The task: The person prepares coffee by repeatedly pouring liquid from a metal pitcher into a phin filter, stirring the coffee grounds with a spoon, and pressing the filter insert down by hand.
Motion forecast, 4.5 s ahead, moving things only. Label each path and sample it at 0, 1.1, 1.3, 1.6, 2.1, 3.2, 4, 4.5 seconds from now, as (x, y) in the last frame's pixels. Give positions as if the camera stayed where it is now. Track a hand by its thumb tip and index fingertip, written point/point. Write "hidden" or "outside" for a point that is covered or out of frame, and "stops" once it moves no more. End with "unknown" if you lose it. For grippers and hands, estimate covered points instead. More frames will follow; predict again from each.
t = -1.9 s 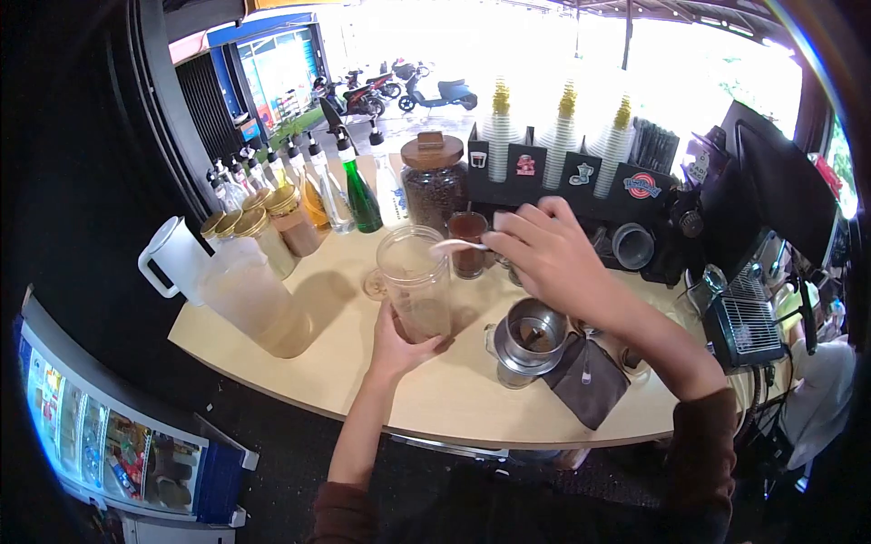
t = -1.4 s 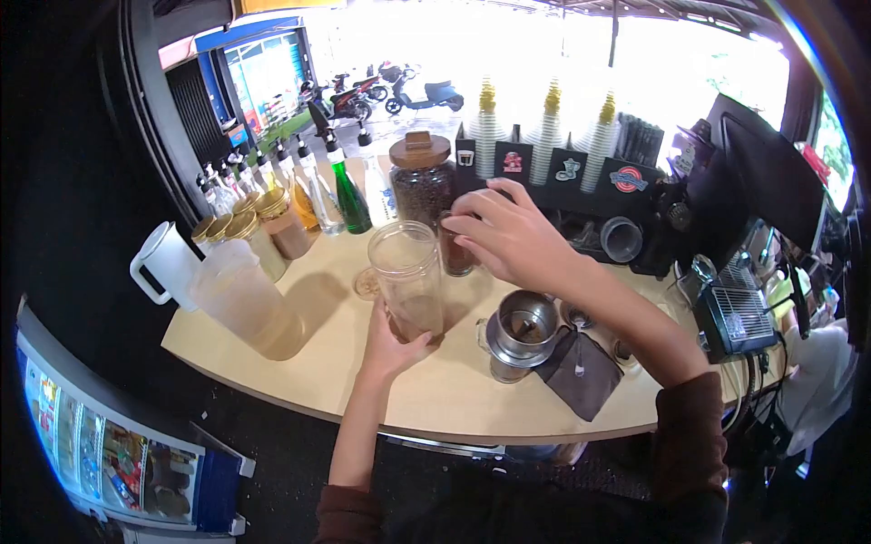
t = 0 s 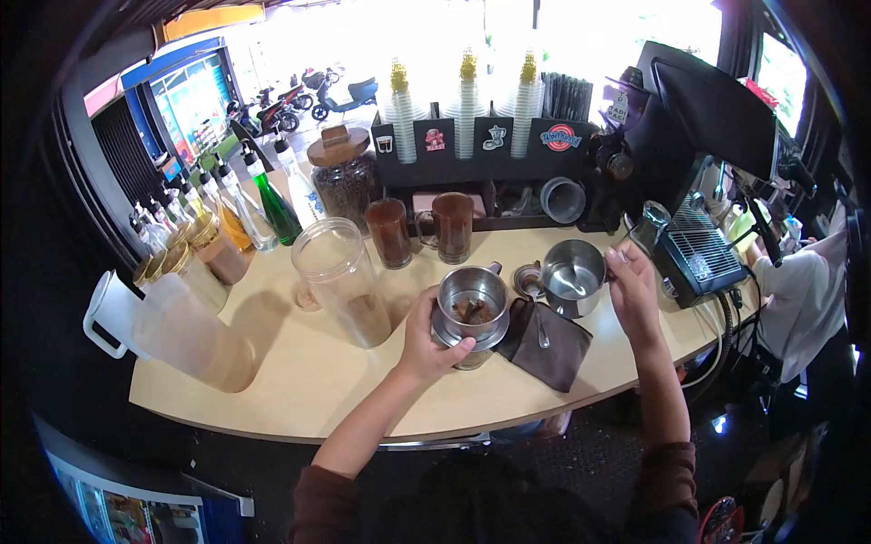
metal pitcher: (573, 276) (507, 253) (506, 254) (506, 255) (505, 258) (506, 251) (536, 247) (593, 277)
right hand: (613, 247)/(616, 264) (530, 222)/(559, 222) (527, 224)/(557, 223) (525, 225)/(558, 224) (521, 229)/(558, 230) (520, 224)/(554, 225) (559, 221)/(582, 230) (619, 259)/(624, 274)

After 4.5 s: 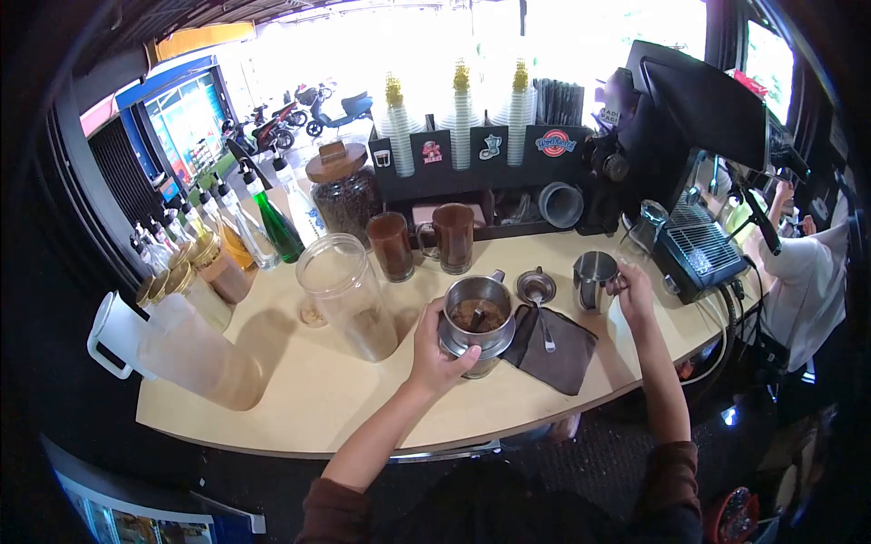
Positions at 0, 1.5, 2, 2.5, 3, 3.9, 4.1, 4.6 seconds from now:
metal spoon: (543, 325) (512, 298) (501, 304) (501, 304) (497, 305) (489, 312) (498, 314) (497, 306)
right hand: (620, 259)/(625, 274) (546, 315)/(539, 298) (512, 306)/(497, 294) (501, 302)/(497, 289) (496, 306)/(492, 290) (501, 320)/(487, 301) (502, 321)/(491, 303) (502, 312)/(495, 294)

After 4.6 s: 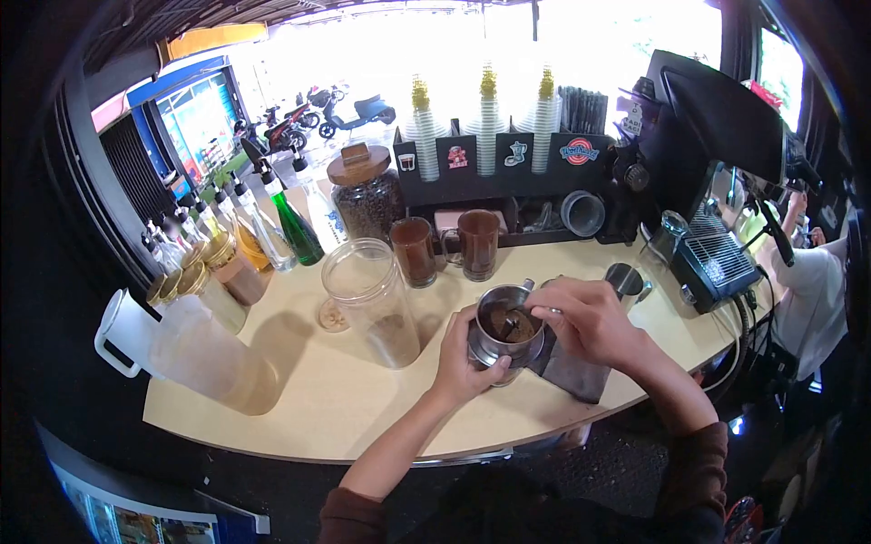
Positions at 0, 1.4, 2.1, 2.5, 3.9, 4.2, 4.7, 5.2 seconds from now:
metal spoon: (527, 316) (541, 302) (547, 303) (542, 303) (559, 326) (560, 316) (559, 313) (556, 308)
left hand: (511, 360)/(485, 307) (545, 350)/(480, 289) (534, 353)/(494, 294) (532, 344)/(495, 278) (523, 352)/(501, 287) (525, 350)/(504, 287) (531, 347)/(501, 287) (531, 347)/(494, 288)
right hand: (535, 322)/(531, 305) (548, 308)/(543, 297) (552, 303)/(541, 294) (552, 296)/(538, 298) (573, 315)/(558, 318) (569, 311)/(559, 320) (568, 312)/(556, 315) (567, 302)/(557, 305)

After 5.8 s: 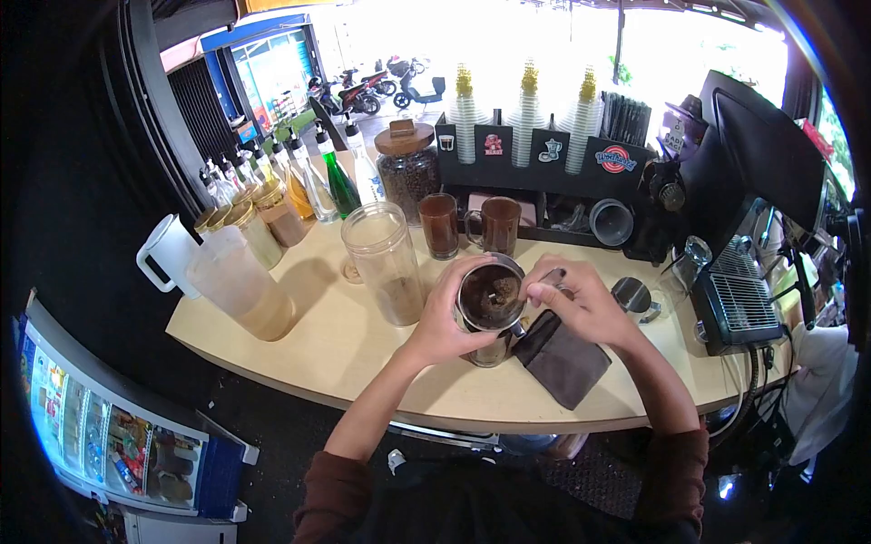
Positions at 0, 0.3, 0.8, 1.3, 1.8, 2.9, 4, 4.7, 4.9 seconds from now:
metal spoon: (525, 294) (529, 288) (515, 299) (525, 302) (529, 304) (516, 286) (529, 288) (514, 291) (504, 284)
right hand: (529, 293)/(523, 296) (532, 287)/(526, 290) (525, 303)/(520, 305) (526, 307)/(522, 306) (534, 301)/(527, 304) (512, 280)/(522, 286) (534, 272)/(525, 290) (505, 285)/(505, 293) (493, 288)/(497, 280)

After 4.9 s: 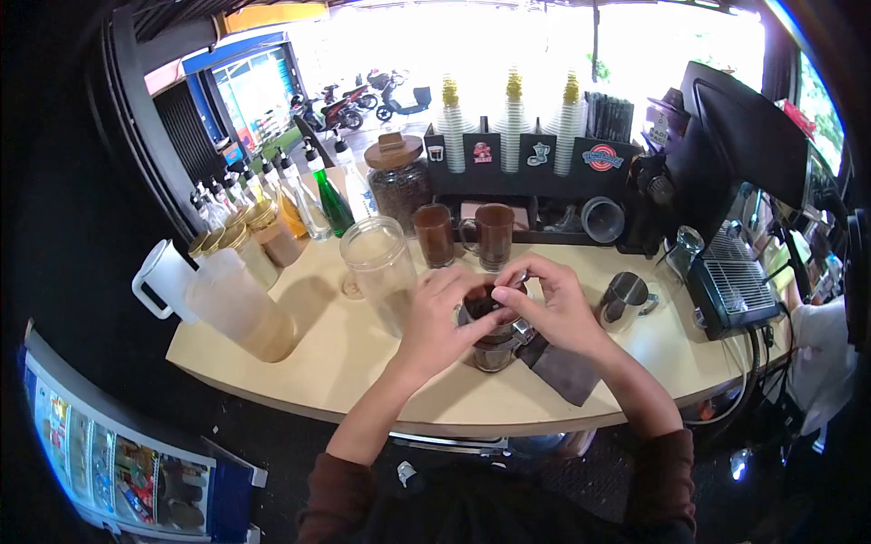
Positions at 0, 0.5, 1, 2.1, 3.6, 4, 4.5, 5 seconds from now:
metal pitcher: (622, 299) (622, 299) (625, 291) (519, 246) (520, 246) (496, 249) (521, 245) (543, 247)
metal spoon: (506, 288) (476, 286) (457, 289) (451, 294) (416, 287) (403, 295) (410, 295) (417, 295)
left hand: (503, 317)/(488, 275) (472, 287)/(469, 281) (445, 286)/(440, 284) (442, 294)/(438, 290) (403, 288)/(400, 285) (388, 294)/(385, 291) unknown
right hand: (496, 293)/(500, 285) (647, 287)/(649, 277) (647, 293)/(647, 303) (542, 234)/(559, 232) (537, 232)/(557, 229) (515, 236)/(536, 231) (537, 238)/(556, 229) (560, 237)/(578, 231)

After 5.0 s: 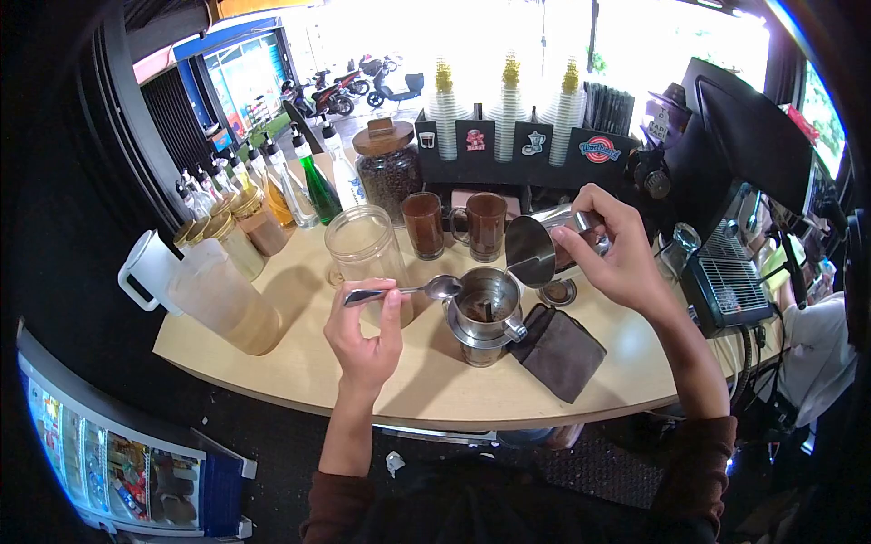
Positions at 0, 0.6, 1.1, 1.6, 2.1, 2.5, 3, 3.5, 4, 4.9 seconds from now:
metal pitcher: (543, 245) (517, 253) (609, 278) (618, 302) (628, 307) stops
metal phin filter: (485, 306) (485, 306) (485, 306) (485, 306) (485, 306) (481, 304) (480, 286) stops
metal spoon: (406, 290) (437, 284) (439, 281) (446, 284) (502, 305) (504, 293) (515, 298) (509, 311) (497, 310) (515, 285)
left hand: (393, 292)/(389, 286) (423, 283)/(420, 277) (425, 282)/(422, 276) (436, 287)/(434, 282) (499, 323)/(498, 297) (501, 339)/(475, 276) (504, 320)/(458, 258) (501, 316)/(447, 260) (497, 316)/(442, 263) (478, 325)/(465, 257)
right hand: (558, 232)/(578, 227) (538, 235)/(559, 230) (627, 263)/(640, 270) (643, 297)/(644, 300) (517, 314)/(505, 292) (515, 306)/(506, 291) (516, 314)/(511, 297) (512, 327)/(507, 306) (509, 331)/(505, 313) (529, 274)/(519, 278)

